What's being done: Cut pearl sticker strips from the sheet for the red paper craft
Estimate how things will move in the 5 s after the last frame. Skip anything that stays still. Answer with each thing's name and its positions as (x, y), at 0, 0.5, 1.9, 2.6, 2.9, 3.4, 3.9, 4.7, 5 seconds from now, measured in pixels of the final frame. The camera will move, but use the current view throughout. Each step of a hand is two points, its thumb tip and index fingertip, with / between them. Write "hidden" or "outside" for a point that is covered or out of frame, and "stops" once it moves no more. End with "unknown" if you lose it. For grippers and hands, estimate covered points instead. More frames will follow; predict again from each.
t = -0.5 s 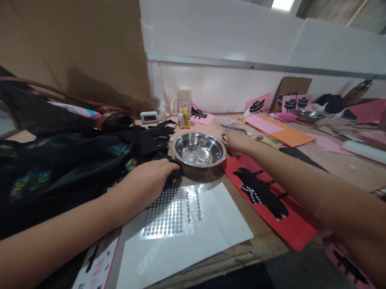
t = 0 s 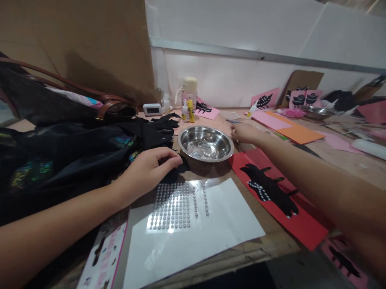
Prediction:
clear pearl sticker sheet: (178, 206) (178, 206) (182, 198) (183, 199) (183, 199) (183, 199) (190, 193) (188, 187) (189, 187)
left hand: (184, 159)/(180, 166) outside (184, 213)/(185, 196) (184, 213)/(187, 194) (184, 213)/(188, 193) (184, 214)/(188, 197) (184, 202)/(187, 195) (188, 210)/(192, 207) (187, 210)/(192, 208)
right hand: (223, 135)/(224, 129) (240, 127)/(233, 127) (208, 198)/(205, 204) (209, 196)/(205, 205) (209, 194)/(205, 199) (210, 200)/(204, 205) (203, 195)/(196, 198) (208, 199)/(204, 204) (208, 195)/(205, 202)

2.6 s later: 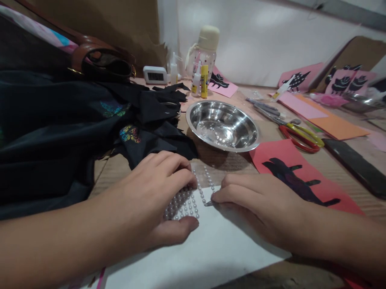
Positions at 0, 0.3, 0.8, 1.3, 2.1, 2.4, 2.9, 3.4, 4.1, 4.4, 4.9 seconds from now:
metal tweezers: (210, 203) (214, 196) (211, 203) (209, 202) (214, 199) (212, 200) (210, 191) (212, 199) (210, 197) (214, 199) (213, 200)
clear pearl sticker sheet: (188, 197) (189, 197) (189, 198) (196, 188) (197, 183) (198, 182) (199, 177) stops
left hand: (187, 213)/(193, 189) (188, 213)/(195, 188) (187, 214)/(195, 193) (187, 196)/(193, 189) (193, 211)/(199, 208) (192, 210)/(199, 209) (193, 211)/(198, 213) (194, 210)/(199, 212) (198, 210)/(207, 214) (198, 211)/(205, 212) (196, 210)/(204, 212)
right hand: (225, 199)/(216, 206) (226, 196)/(217, 201) (224, 202)/(214, 205) (214, 192)/(204, 194) (222, 201)/(215, 204) (222, 195)/(217, 202) (222, 188)/(218, 194) (221, 195)/(214, 200) (220, 190)/(216, 194) (224, 196)/(217, 200) (224, 196)/(219, 201)

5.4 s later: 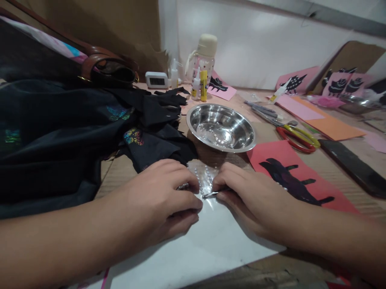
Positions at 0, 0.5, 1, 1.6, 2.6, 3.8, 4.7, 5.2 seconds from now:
clear pearl sticker sheet: (200, 178) (200, 178) (200, 178) (200, 178) (200, 178) (200, 180) (180, 193) (180, 193)
left hand: (198, 207)/(203, 210) (197, 209)/(203, 210) (197, 208)/(202, 211) (196, 208)/(202, 211) (196, 206)/(202, 211) (198, 200)/(203, 202) unknown
right hand: (220, 190)/(217, 194) (220, 194)/(218, 198) (219, 188)/(217, 191) (216, 192)/(213, 193) (224, 190)/(218, 201) (216, 199)/(215, 195) (217, 193)/(215, 196) (217, 195)/(212, 196)

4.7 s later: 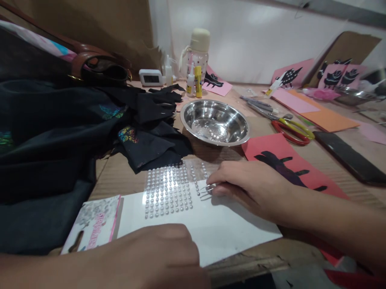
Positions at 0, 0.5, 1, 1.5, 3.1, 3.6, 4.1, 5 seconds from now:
metal tweezers: (209, 189) (208, 187) (206, 193) (203, 192) (210, 200) (219, 203) (234, 201) (234, 201)
red and yellow scissors: (288, 128) (288, 128) (288, 128) (288, 128) (288, 128) (288, 128) (288, 128) (326, 124)
clear pearl sticker sheet: (175, 189) (175, 189) (189, 187) (192, 185) (199, 173) (202, 173) (204, 176) (191, 187)
right hand: (211, 186)/(210, 189) (211, 188)/(207, 189) (211, 192)/(210, 193) (218, 187)/(214, 196) (214, 194)/(211, 197) (228, 196)/(230, 204) (258, 167)/(247, 168) unknown

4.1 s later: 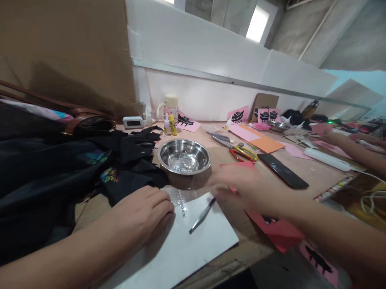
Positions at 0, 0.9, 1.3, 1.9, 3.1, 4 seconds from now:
red and yellow scissors: (239, 150) (255, 148) (264, 148) (237, 199) (225, 203) (236, 199)
clear pearl sticker sheet: (177, 201) (168, 214) (166, 215) (164, 220) stops
left hand: (173, 207)/(170, 216) (170, 206)/(173, 210) (170, 203)/(172, 209) (169, 205)/(172, 210) (163, 204)/(168, 203) (170, 211)/(173, 211)

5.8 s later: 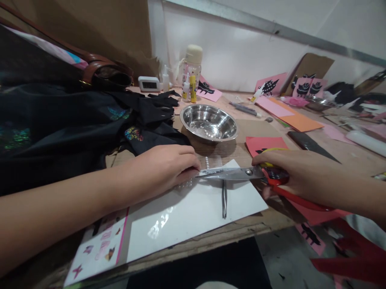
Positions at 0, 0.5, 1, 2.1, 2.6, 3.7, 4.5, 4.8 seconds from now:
red and yellow scissors: (256, 173) (257, 176) (257, 177) (255, 177) (255, 178) (256, 180) (287, 123) (259, 118)
clear pearl sticker sheet: (193, 177) (194, 178) (194, 179) (194, 181) (193, 182) (196, 180) (227, 161) (227, 161)
left hand: (197, 170)/(197, 174) (196, 173)/(197, 178) (193, 171)/(195, 177) (196, 176)/(197, 179) (197, 175)/(198, 178) (197, 176)/(198, 179) (206, 158)/(205, 159) (213, 187)/(195, 181)
right hand: (268, 181)/(260, 177) (265, 187)/(259, 182) (268, 189)/(259, 183) (269, 188)/(258, 181) (271, 188)/(258, 182) (272, 188)/(258, 183) (283, 134)/(279, 123) (255, 127)/(254, 119)

